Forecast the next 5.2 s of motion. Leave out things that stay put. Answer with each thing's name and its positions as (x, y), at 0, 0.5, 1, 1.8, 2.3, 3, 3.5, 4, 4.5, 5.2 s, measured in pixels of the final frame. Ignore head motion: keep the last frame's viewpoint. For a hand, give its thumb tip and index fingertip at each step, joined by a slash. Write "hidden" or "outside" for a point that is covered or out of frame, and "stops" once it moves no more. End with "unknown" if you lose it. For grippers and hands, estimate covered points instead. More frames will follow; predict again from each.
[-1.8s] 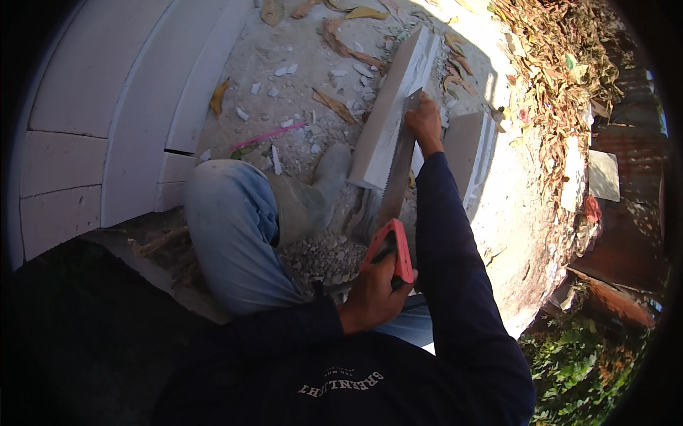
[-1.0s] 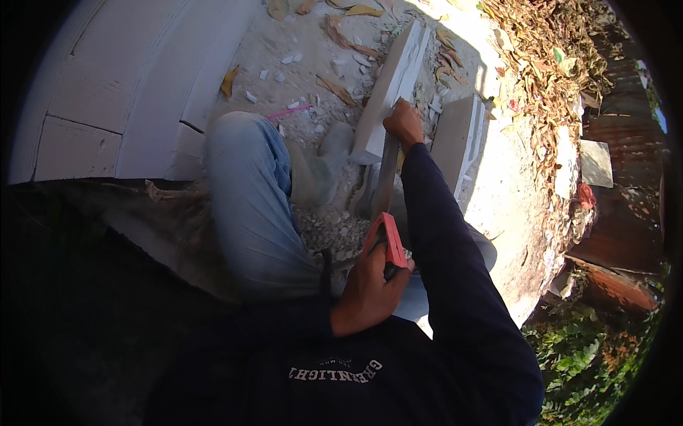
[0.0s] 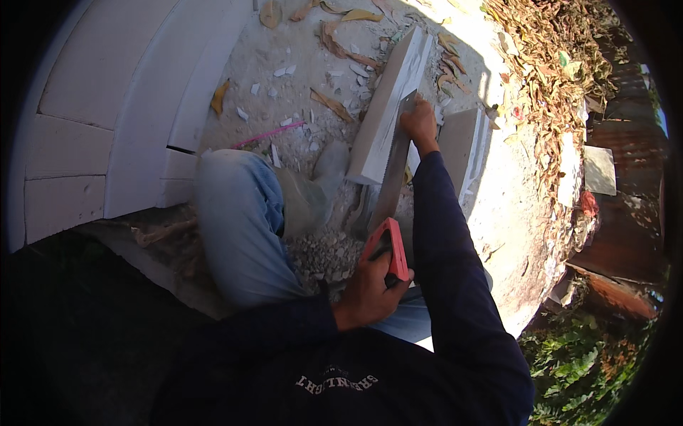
hand saw with red handle: (390, 194) (390, 186) (371, 240) (389, 207) (392, 185) (386, 213) (377, 256) (384, 244) (375, 195) (373, 185)
left hand: (411, 274)/(402, 265) (413, 261)/(402, 254) (391, 335)/(382, 320) (407, 301)/(397, 291) (413, 262)/(405, 252) (409, 295)/(403, 282) (401, 352)/(393, 331) (399, 339)/(393, 321) (375, 260)/(364, 263) (366, 254)/(356, 265)
right hand: (409, 112)/(416, 95) (401, 110)/(407, 102) (385, 156)/(392, 146) (411, 122)/(416, 107) (408, 106)/(414, 91) (394, 130)/(399, 123) (385, 169)/(390, 157) (408, 146)/(415, 129) (408, 122)/(418, 107) (397, 129)/(413, 116)

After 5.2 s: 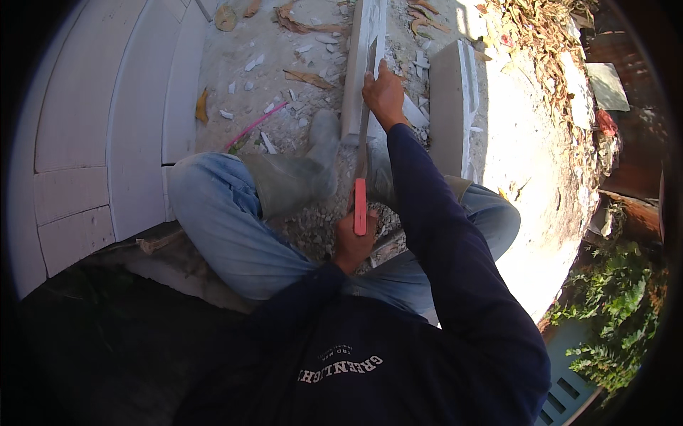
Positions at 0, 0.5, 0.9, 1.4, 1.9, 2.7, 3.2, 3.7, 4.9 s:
left hand: (375, 213)/(368, 227) (369, 217)/(363, 227) (369, 219)/(367, 219) (370, 224)/(366, 223) (374, 216)/(371, 216) (369, 232)/(366, 230) (368, 224)/(363, 223) (369, 230)/(364, 229) (372, 230)/(367, 230)
right hand: (372, 79)/(386, 62) (357, 160)/(374, 124) (362, 152)/(377, 117) (361, 156)/(376, 120) (363, 145)/(379, 108) (361, 164)/(376, 128) (362, 159)/(376, 122) (361, 159)/(376, 123) (362, 152)/(377, 117)

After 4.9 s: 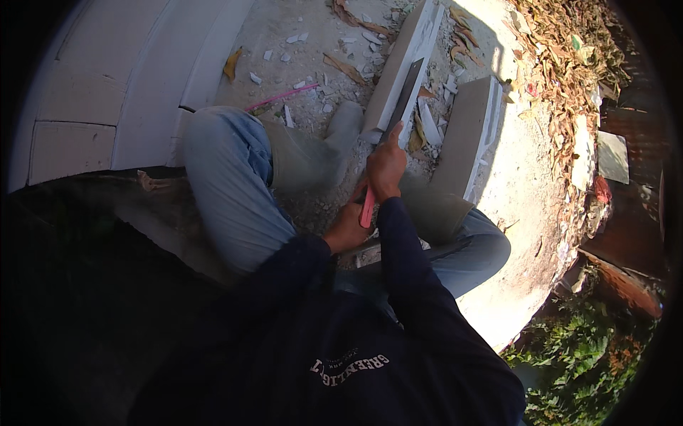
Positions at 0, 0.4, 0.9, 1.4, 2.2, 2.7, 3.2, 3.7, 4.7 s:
hand saw with red handle: (385, 136) (385, 137) (375, 155) (393, 123) (416, 108) (419, 86) (414, 100) (419, 96) (418, 103)
left hand: (371, 228)/(366, 227) (371, 232)/(366, 229) (364, 241)/(358, 240) (369, 225)/(368, 215) (404, 186)/(402, 171) (423, 150)/(419, 136) (421, 158)/(416, 155) (425, 151)/(418, 153) (422, 162)/(420, 159)
right hand: (380, 153)/(405, 124) (379, 153)/(403, 126) (371, 167)/(396, 139) (380, 149)/(406, 120) (414, 116)/(431, 93) (419, 92)/(431, 71) (419, 72)/(437, 53) (423, 68)/(442, 49) (423, 75)/(439, 53)

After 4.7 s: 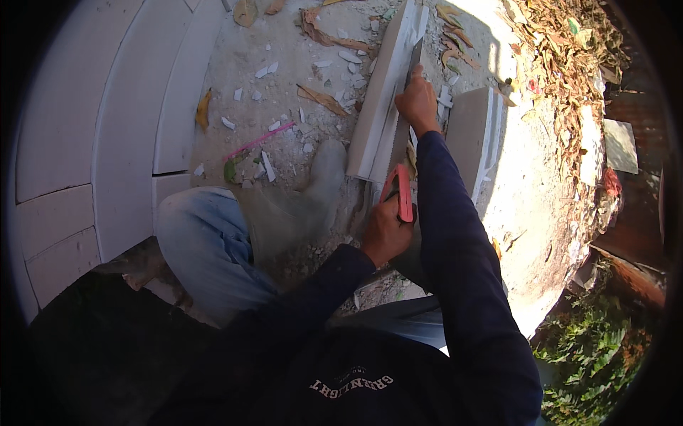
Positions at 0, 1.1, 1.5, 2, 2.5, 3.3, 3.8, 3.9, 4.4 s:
hand saw with red handle: (400, 138) (388, 159) (392, 177) (390, 151) (393, 134) (413, 89) (411, 119) (406, 150) (407, 111)
left hand: (407, 213)/(405, 208) (397, 236)/(394, 235) (397, 258)/(397, 255) (397, 227)/(393, 226) (403, 208)/(398, 208) (434, 147)/(429, 144) (437, 189)/(430, 186) (427, 224)/(420, 220) (422, 183)/(417, 178)
right hand: (405, 99)/(421, 68) (399, 117)/(414, 87) (400, 128)/(414, 95) (397, 112)/(416, 82) (404, 94)/(420, 67) (418, 46)/(423, 39) (415, 77)/(421, 62) (410, 102)/(420, 77) (416, 67)/(425, 49)

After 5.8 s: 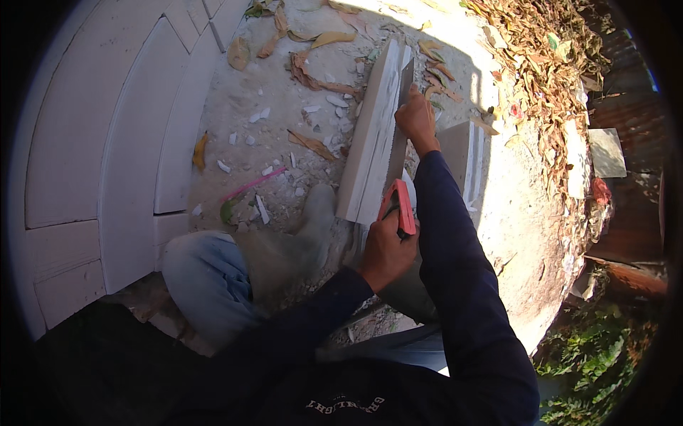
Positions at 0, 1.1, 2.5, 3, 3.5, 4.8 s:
hand saw with red handle: (398, 151) (371, 243) (392, 198) (406, 192) (391, 247) (389, 235)
left hand: (415, 224)/(408, 218) (384, 320)/(380, 313) (418, 271)/(408, 267) (436, 269)/(424, 261) (417, 337)/(406, 328) (418, 324)/(406, 312)
right hand: (407, 110)/(416, 88) (380, 194)/(395, 162) (402, 117)/(406, 99) (399, 118)/(401, 103) (392, 164)/(398, 140) (391, 153)/(398, 135)

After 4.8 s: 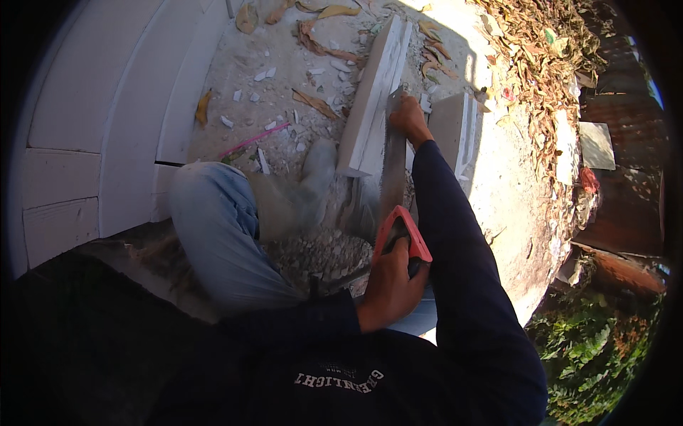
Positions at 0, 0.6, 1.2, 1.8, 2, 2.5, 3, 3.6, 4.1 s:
hand saw with red handle: (394, 181) (383, 245) (395, 169) (390, 211) (383, 237) (396, 201) (397, 171) (380, 249) (384, 242)
left hand: (426, 259)/(415, 248) (409, 341)/(405, 310) (426, 246)/(420, 234) (423, 299)/(417, 281) (415, 332)/(410, 304) (419, 295)/(413, 279) (437, 243)/(426, 236) (421, 343)/(404, 312) (415, 343)/(401, 311)
right hand: (395, 113)/(402, 98) (392, 159)/(398, 140) (400, 99)/(405, 86) (388, 134)/(393, 121) (385, 158)/(391, 144) (402, 123)/(410, 103) (398, 103)/(402, 90) (383, 166)/(388, 153) (397, 153)/(403, 133)

